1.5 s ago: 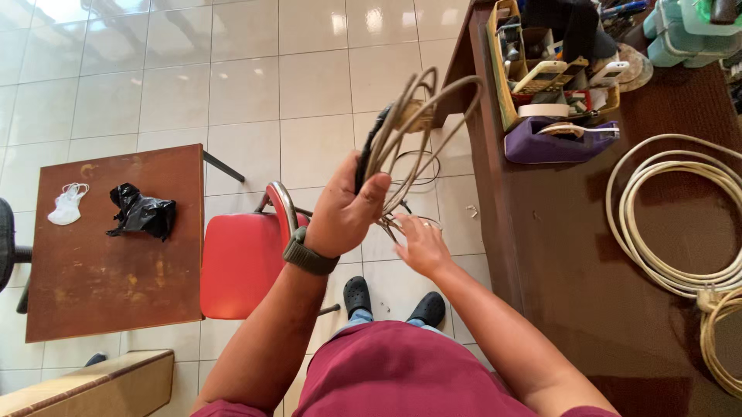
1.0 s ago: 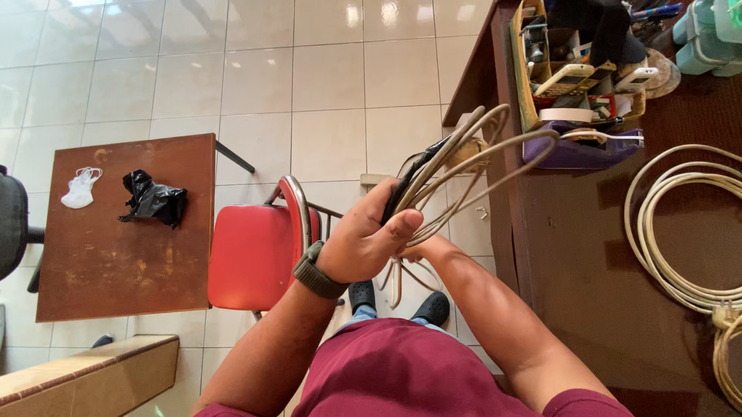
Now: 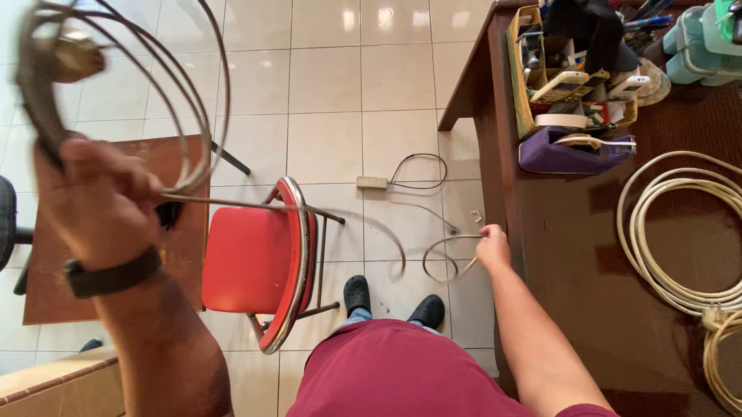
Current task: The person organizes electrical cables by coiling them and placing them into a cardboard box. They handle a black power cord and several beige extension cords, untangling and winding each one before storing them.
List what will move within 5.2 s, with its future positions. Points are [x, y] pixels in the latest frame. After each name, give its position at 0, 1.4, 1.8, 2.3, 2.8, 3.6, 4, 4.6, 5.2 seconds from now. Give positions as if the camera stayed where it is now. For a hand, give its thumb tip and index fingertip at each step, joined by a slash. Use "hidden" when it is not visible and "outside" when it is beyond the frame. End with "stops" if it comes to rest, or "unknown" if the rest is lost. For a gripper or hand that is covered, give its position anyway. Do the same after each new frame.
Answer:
grey-beige extension cord with black tape: [128, 104] [413, 221] [437, 213] [435, 199] [424, 200] [409, 242] [392, 240] [398, 248] [400, 240]
left hand: [78, 155]/[103, 169] [404, 222]/[397, 213] [400, 222]/[391, 218] [384, 175]/[381, 175] [399, 198]/[412, 206] [399, 246]/[391, 253] [378, 218]/[368, 242] [388, 229]/[385, 253] [379, 231]/[372, 250]
right hand: [486, 240]/[483, 233] [427, 227]/[431, 222] [479, 201]/[481, 204] [492, 211]/[484, 203] [435, 227]/[439, 229] [423, 219]/[417, 199] [420, 222]/[415, 222] [428, 240]/[437, 238] [475, 201]/[420, 201]

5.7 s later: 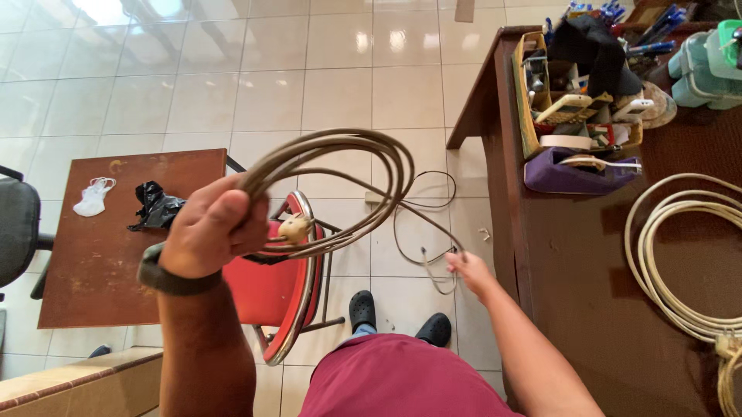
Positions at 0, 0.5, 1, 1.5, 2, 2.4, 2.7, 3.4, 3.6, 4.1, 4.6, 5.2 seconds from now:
grey-beige extension cord with black tape: [330, 191] [396, 176] [401, 170] [415, 176] [454, 202] [426, 218] [417, 212] [405, 216] [399, 223] [416, 245] [419, 244] [418, 220]
left hand: [229, 193]/[255, 216] [380, 195]/[382, 202] [411, 196]/[409, 193] [385, 220]/[382, 215] [407, 244]/[409, 255] [430, 225]/[431, 226] [422, 226]/[421, 216] [413, 237]/[407, 220] [406, 234]/[399, 216] [418, 256]/[414, 224] [410, 265]/[407, 221] [411, 245]/[413, 223]
right hand: [449, 256]/[451, 267] [429, 235]/[438, 231] [408, 237]/[399, 233] [440, 215]/[418, 211] [439, 225]/[446, 199] [418, 272]/[423, 241] [412, 264]/[422, 234] [396, 277]/[396, 245] [416, 260]/[405, 239] [427, 219]/[441, 216] [425, 214]/[451, 215] [429, 197]/[437, 184]

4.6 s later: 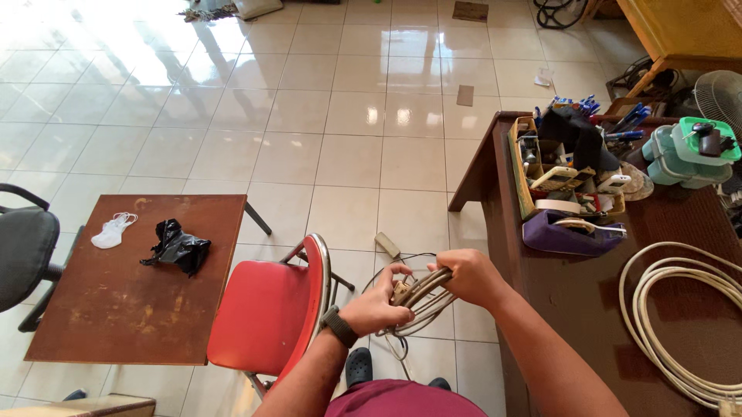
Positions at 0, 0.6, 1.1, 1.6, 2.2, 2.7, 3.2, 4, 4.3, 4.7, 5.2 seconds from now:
grey-beige extension cord with black tape: [420, 297] [419, 274] [419, 219] [312, 241] [359, 254] [400, 253] [395, 257] [338, 216] [344, 221] [393, 255] [389, 264]
left hand: [411, 316]/[410, 274] [412, 297]/[414, 276] [386, 249]/[383, 220] [236, 280]/[277, 230] [316, 274]/[329, 239] [405, 280]/[386, 255] [406, 272]/[389, 241] [340, 234]/[313, 215] [340, 232]/[323, 217] [371, 271]/[372, 246] [366, 278]/[373, 251]
right hand: [427, 269]/[450, 272] [430, 254]/[439, 242] [386, 317]/[379, 305] [449, 302]/[456, 305] [446, 247]/[446, 251] [425, 254]/[417, 227] [425, 284]/[404, 239] [427, 284]/[435, 282] [401, 331]/[405, 329] [445, 276]/[466, 244] [434, 242]/[459, 206]

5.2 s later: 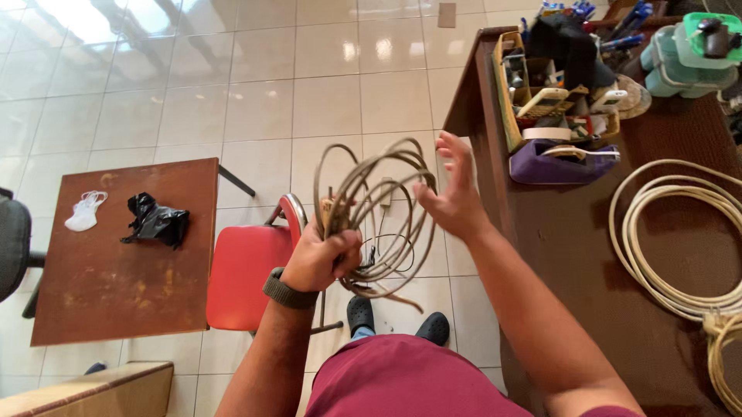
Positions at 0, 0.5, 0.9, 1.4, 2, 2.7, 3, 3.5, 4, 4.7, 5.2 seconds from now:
grey-beige extension cord with black tape: [373, 218] [352, 203] [361, 217] [377, 235] [345, 195] [317, 189] [339, 204] [323, 185] [331, 190] [408, 218] [402, 229]
left hand: [350, 236]/[354, 206] [342, 212]/[333, 193] [350, 227]/[344, 198] [369, 241]/[370, 221] [340, 198]/[338, 189] [303, 197]/[296, 178] [342, 206]/[334, 198] [317, 208]/[306, 183] [318, 219]/[307, 186] [413, 263]/[407, 227] [414, 287]/[409, 284]
right hand: [421, 187]/[444, 145] [379, 281]/[378, 275] [392, 232]/[419, 184] [391, 206]/[388, 194] [396, 242]/[407, 221] [403, 267]/[410, 270] [381, 288]/[378, 259] [420, 294]/[406, 294] [442, 242]/[447, 236] [428, 207]/[434, 188] [411, 207]/[419, 173]

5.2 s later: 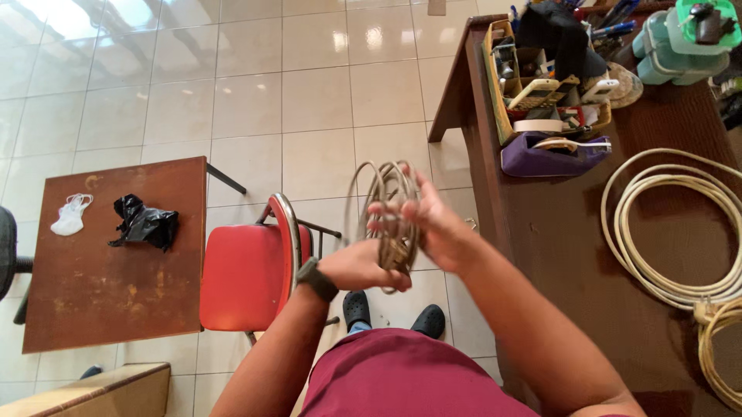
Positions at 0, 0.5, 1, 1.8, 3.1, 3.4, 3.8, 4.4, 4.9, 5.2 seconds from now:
grey-beige extension cord with black tape: [392, 226] [415, 228] [430, 216] [379, 228] [386, 185] [289, 165] [293, 187] [281, 178] [309, 221] [351, 247]
left hand: [405, 284]/[400, 281] [426, 296]/[420, 263] [411, 265]/[413, 253] [338, 237]/[339, 229] [374, 211]/[384, 195] [245, 183]/[252, 190] [277, 211]/[272, 226] [251, 202]/[257, 220] [245, 273]/[265, 284] [297, 302]/[305, 301]
right hand: [400, 204]/[408, 168] [419, 202]/[417, 176] [462, 164]/[455, 167] [416, 230]/[421, 221] [405, 272]/[408, 269] [460, 245]/[464, 244] [466, 200]/[462, 213] [497, 140]/[506, 160] [477, 148]/[471, 147] [473, 156]/[459, 116]

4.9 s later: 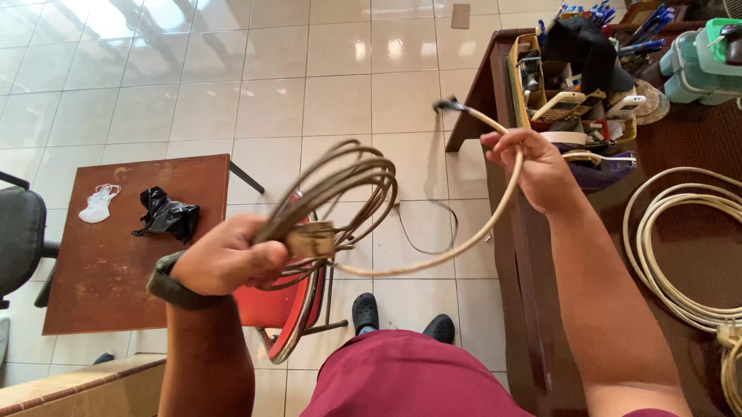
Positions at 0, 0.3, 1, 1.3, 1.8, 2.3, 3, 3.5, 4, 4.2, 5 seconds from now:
grey-beige extension cord with black tape: [336, 208] [376, 235] [433, 233] [434, 234] [449, 229] [414, 217] [399, 239] [413, 219] [416, 223] [409, 216] [394, 222]
left hand: [277, 251]/[291, 265] [322, 284]/[329, 284] [423, 245]/[431, 231] [436, 230]/[451, 209] [419, 221]/[411, 190] [422, 207]/[421, 209] [394, 232]/[395, 216] [404, 205]/[401, 195] [413, 205]/[408, 197] [403, 198]/[397, 193] [383, 218]/[372, 226]
right hand: [501, 150]/[495, 148] [499, 155]/[488, 115] [445, 247]/[442, 208] [454, 241]/[447, 209] [470, 222]/[466, 198] [404, 276]/[419, 222] [421, 216]/[413, 198] [440, 202]/[423, 178] [440, 203]/[435, 171] [436, 205]/[435, 187] [417, 201]/[424, 202]

